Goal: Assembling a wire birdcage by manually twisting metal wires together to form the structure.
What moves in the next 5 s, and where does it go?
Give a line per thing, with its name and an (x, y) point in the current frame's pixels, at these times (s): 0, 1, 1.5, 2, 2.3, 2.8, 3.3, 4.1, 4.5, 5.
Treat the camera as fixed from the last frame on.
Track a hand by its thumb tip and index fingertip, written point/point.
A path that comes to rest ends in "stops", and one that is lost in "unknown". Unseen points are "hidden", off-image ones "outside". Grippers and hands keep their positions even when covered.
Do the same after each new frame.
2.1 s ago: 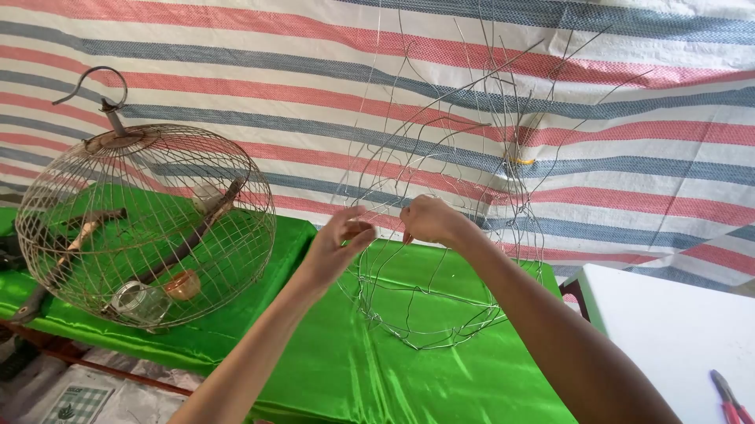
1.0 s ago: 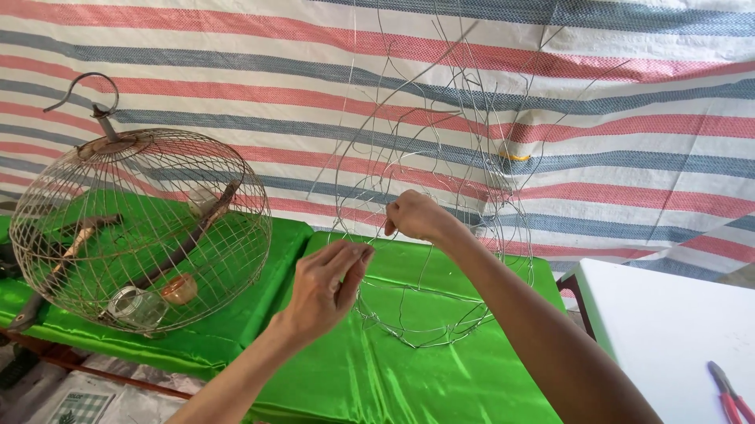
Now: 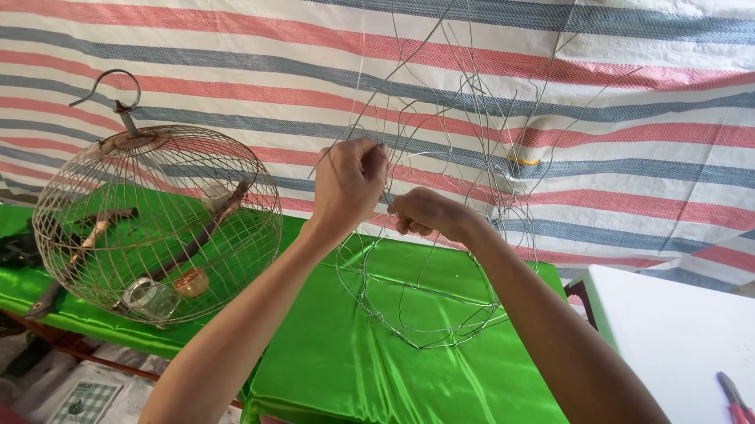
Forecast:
left hand: (374, 151)/(382, 174) (375, 227)/(372, 195) (394, 222)/(392, 199) (406, 220)/(402, 217) (399, 212)/(402, 213) (400, 214)/(411, 203) (396, 209)/(405, 198) (400, 208)/(410, 218) (400, 198)/(409, 212) (391, 206)/(409, 201)
right hand: (392, 205)/(403, 221) (389, 218)/(394, 231) (386, 205)/(392, 227) (386, 206)/(394, 233) (380, 201)/(392, 231) (387, 188)/(378, 190) (399, 166)/(383, 169) (409, 151)/(400, 152) (421, 214)/(397, 199) (447, 222)/(437, 226)

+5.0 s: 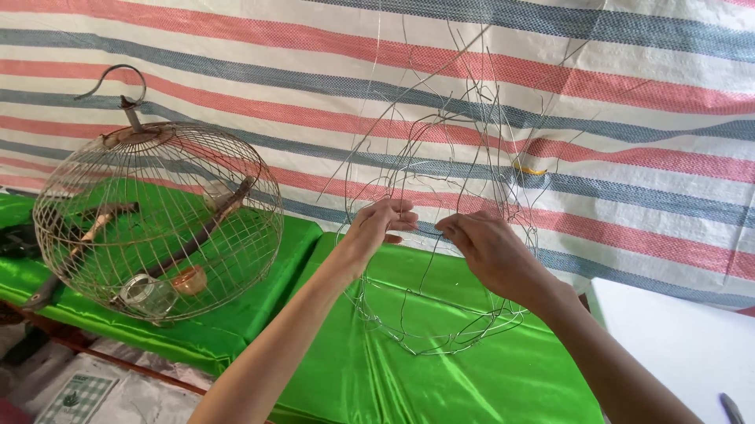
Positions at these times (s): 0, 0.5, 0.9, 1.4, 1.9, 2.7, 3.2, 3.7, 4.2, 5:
left hand: (396, 213)/(414, 209) (410, 214)/(419, 217) (413, 216)/(417, 217) (426, 247)/(433, 247) (436, 289)/(445, 261) (434, 295)/(449, 268) (428, 296)/(446, 272) (428, 290)/(428, 303) (428, 289)/(423, 307) (427, 283)/(419, 308)
right hand: (452, 232)/(442, 235) (443, 225)/(443, 241) (443, 222)/(446, 250) (439, 226)/(440, 242) (443, 217)/(440, 236) (440, 210)/(447, 240) (443, 220)/(451, 244) (437, 228)/(438, 246) (432, 216)/(446, 244) (415, 223)/(439, 240)

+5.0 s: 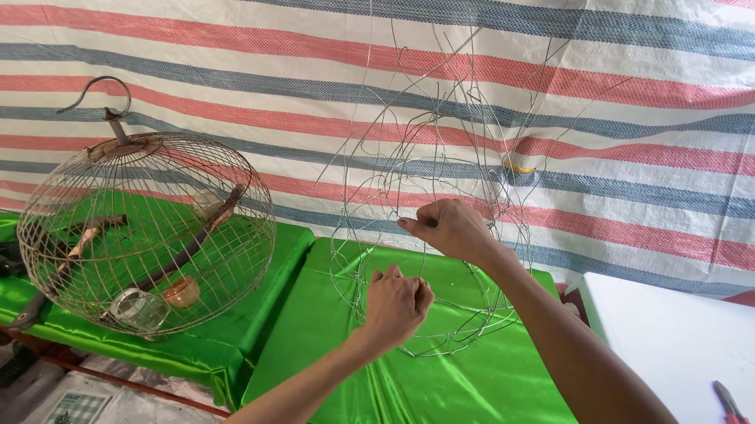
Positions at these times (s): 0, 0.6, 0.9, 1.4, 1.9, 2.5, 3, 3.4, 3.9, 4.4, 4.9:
left hand: (420, 284)/(414, 310) (431, 289)/(417, 313) (432, 281)/(433, 286) (428, 253)/(444, 259) (429, 255)/(436, 242) (430, 254)/(438, 230) (424, 256)/(442, 241) (394, 250)/(411, 241) (421, 252)/(431, 253) (496, 254)/(490, 223) (508, 249)/(490, 231)
right hand: (406, 225)/(431, 241) (424, 233)/(422, 235) (432, 240)/(424, 234) (434, 227)/(432, 237) (431, 221)/(435, 239) (435, 213)/(431, 230) (435, 225)/(433, 231) (488, 212)/(473, 209) (542, 225)/(535, 224) (519, 243)/(511, 216) (517, 245)/(524, 214)

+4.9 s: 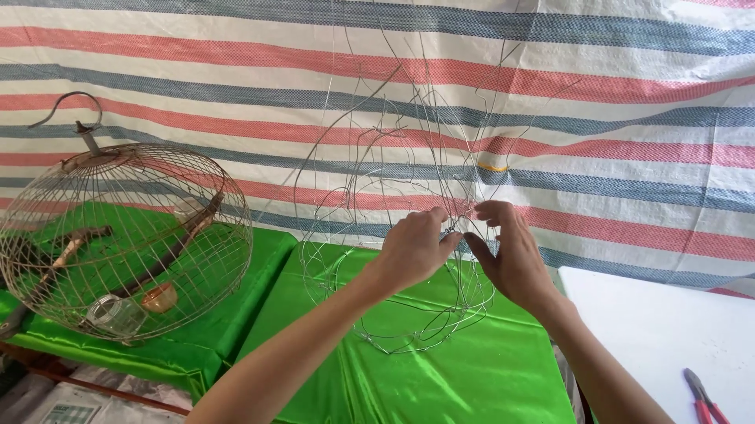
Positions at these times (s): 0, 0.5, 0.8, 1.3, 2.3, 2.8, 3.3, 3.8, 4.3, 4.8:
unfinished wire cage frame: (399, 234) (401, 233) (402, 233) (401, 233) (402, 232) (401, 232) (402, 236) (402, 241) (403, 239) (413, 223)
left hand: (457, 240)/(443, 225) (454, 237)/(446, 239) (457, 233)/(449, 243) (458, 232)/(451, 240) (464, 234)/(454, 240) (434, 245)/(441, 210) (274, 223)/(270, 209) (308, 237)/(306, 246) (303, 238)/(316, 245) (307, 237)/(319, 241)
right hand: (470, 237)/(475, 207) (468, 288)/(455, 267) (469, 290)/(455, 255) (473, 292)/(456, 251) (474, 296)/(461, 252) (485, 234)/(471, 205) (521, 227)/(525, 222) (484, 248)/(495, 236) (489, 258)/(488, 235) (517, 244)/(513, 214)

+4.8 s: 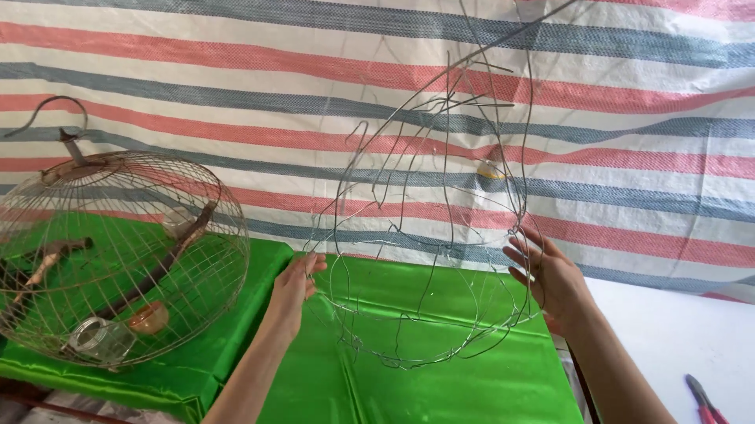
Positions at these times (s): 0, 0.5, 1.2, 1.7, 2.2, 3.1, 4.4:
unfinished wire cage frame: (422, 238) (425, 252) (425, 263) (416, 259) (416, 259) (422, 265) (425, 258)
left hand: (314, 254)/(324, 257) (324, 293)/(332, 296) (319, 294)/(295, 282) (318, 282)/(310, 276) (318, 282)/(313, 277) (307, 213)/(299, 209) (312, 201)/(320, 163)
right hand: (531, 258)/(524, 227) (521, 247)/(511, 228) (546, 278)/(535, 271) (525, 268)/(513, 258) (523, 265)/(509, 257) (538, 263)/(521, 256) (517, 285)/(513, 269)

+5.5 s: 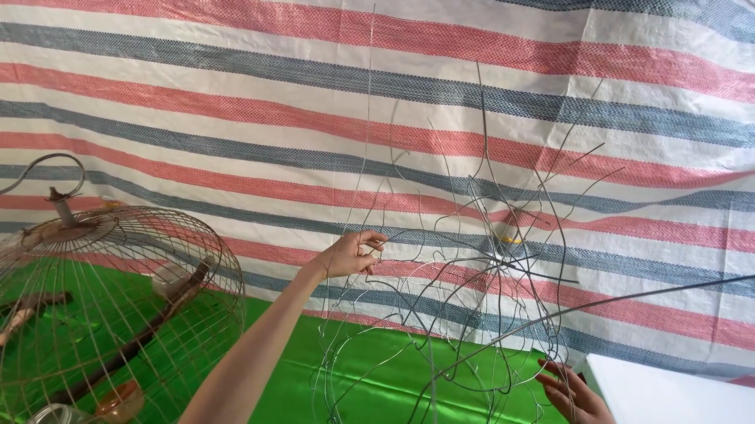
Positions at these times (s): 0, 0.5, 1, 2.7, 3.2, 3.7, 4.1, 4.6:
unfinished wire cage frame: (442, 327) (438, 327) (443, 344) (464, 336) (460, 323) (461, 332) (467, 366) (458, 353)
left hand: (372, 259)/(388, 242) (370, 271)/(381, 252) (315, 302)/(315, 294) (370, 409)/(349, 393) unknown
right hand: (551, 389)/(544, 365) (558, 368)/(537, 361) (574, 393)/(572, 367) (589, 306)/(548, 309) (557, 292)/(528, 292) (590, 297)/(552, 303) (611, 330)/(574, 331) (576, 345)/(573, 329)

